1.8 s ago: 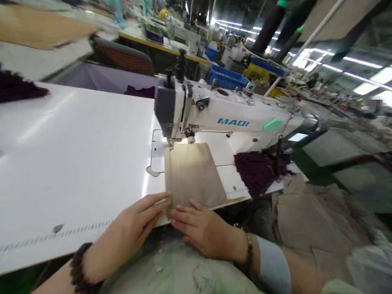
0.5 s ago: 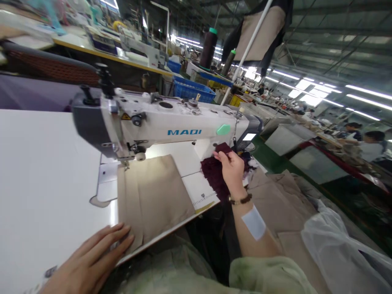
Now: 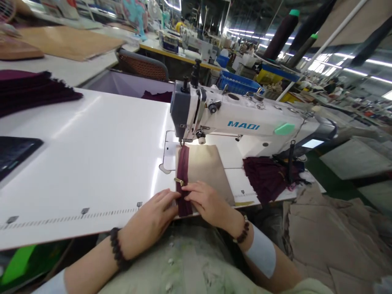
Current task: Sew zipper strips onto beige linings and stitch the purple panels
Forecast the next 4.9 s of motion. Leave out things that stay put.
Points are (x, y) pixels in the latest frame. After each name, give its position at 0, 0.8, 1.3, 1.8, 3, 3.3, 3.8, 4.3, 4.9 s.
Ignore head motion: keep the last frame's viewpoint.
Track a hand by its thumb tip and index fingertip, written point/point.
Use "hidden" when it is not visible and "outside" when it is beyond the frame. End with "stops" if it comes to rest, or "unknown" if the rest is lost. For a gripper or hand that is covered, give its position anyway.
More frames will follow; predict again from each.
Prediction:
beige lining piece: (205, 173) (207, 193) (206, 194) (205, 194) (206, 184) (206, 182) (206, 181) (205, 181) (208, 171)
purple zipper strip: (183, 180) (187, 199) (186, 194) (185, 194) (188, 186) stops
purple fabric panel with slot: (24, 78) (24, 78) (24, 78) (24, 78) (24, 78) (24, 78) (24, 78) (24, 78) outside
left hand: (174, 209)/(177, 215) (178, 223)/(180, 230) (175, 225)/(182, 219) (179, 184)/(185, 182) (181, 163)/(184, 154) (179, 187)/(185, 182) (188, 216)/(192, 216) (192, 221)/(193, 223) outside
right hand: (193, 199)/(184, 202) (189, 182)/(184, 171) (189, 179)/(185, 165) (188, 178)/(185, 164) (187, 170)/(183, 156) stops

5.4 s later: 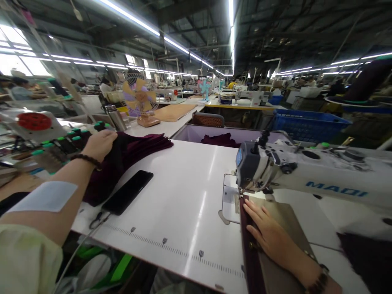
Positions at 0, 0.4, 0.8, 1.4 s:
beige lining piece: (279, 241) (278, 254) (280, 256) (285, 261)
purple fabric panel with slot: (125, 180) (162, 222) (186, 220) (203, 218)

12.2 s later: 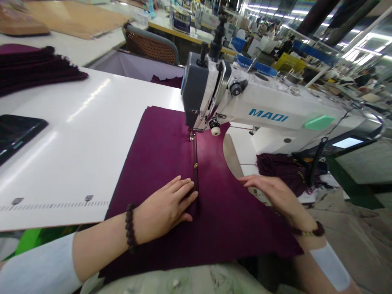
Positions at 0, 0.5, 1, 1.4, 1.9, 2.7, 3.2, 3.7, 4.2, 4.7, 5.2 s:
beige lining piece: (233, 162) (231, 158) (231, 157) (230, 153) (227, 144) (226, 138) (226, 138) (226, 137) (226, 139) (226, 139) hidden
purple zipper strip: (195, 167) (196, 165) (196, 164) (196, 155) (195, 148) (194, 143) stops
purple fabric panel with slot: (187, 196) (180, 192) (180, 190) (178, 177) (176, 166) (178, 151) (178, 151) (177, 151) (177, 151) (176, 149) (178, 147)
left hand: (193, 216)/(197, 194) (193, 216)/(197, 196) (194, 214)/(198, 194) (192, 197)/(198, 183) (190, 178)/(197, 167) (190, 163)/(195, 155) (190, 166)/(196, 156) (191, 170)/(196, 160) (193, 174)/(197, 154) (193, 175)/(197, 157) (193, 171)/(196, 153)
right hand: (260, 177)/(251, 182) (202, 179)/(196, 165) (203, 178)/(196, 166) (199, 170)/(196, 156) (198, 158)/(195, 145) (198, 144)/(195, 139) (197, 145)/(194, 139) (198, 145)/(194, 140) (198, 144)/(194, 139) (197, 145)/(194, 141) (197, 143)/(195, 142)

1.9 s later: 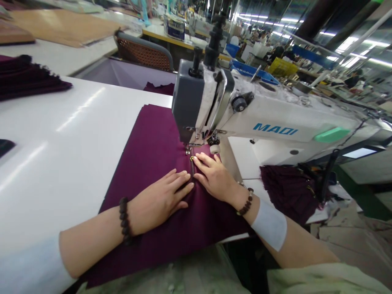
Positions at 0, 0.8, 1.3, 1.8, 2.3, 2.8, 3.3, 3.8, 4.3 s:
purple zipper strip: (192, 163) (192, 158) (192, 158) (191, 158) (191, 159) (191, 157) (192, 157) (191, 154) hidden
purple fabric panel with slot: (171, 186) (173, 168) (173, 168) (173, 167) (172, 168) (171, 166) (173, 163) (173, 156) (173, 150)
left hand: (187, 202)/(195, 186) (187, 182)/(192, 171) (188, 187)/(193, 173) (188, 191)/(194, 177) (191, 196)/(194, 171) (191, 196)/(194, 173) (191, 191)/(194, 169) (191, 182)/(193, 165) (192, 172)/(193, 158)
right hand: (196, 175)/(193, 159) (195, 159)/(192, 152) (195, 159)/(192, 152) (196, 159)/(191, 153) (195, 159)/(191, 152) (194, 159)/(191, 154) (194, 157)/(192, 155) (195, 153)/(193, 152) (199, 152)/(195, 155)

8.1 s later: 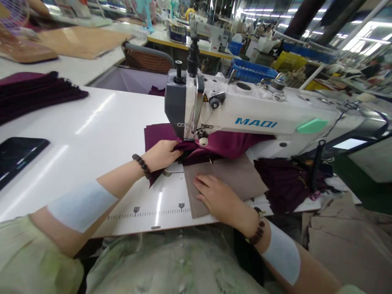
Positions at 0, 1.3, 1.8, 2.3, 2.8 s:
purple fabric panel with slot: (205, 145) (221, 148) (227, 152) (223, 163) (219, 162)
left hand: (182, 149)/(184, 149) (184, 157)/(186, 161) (187, 157)/(186, 161) (185, 163)/(186, 155) (185, 167)/(186, 154)

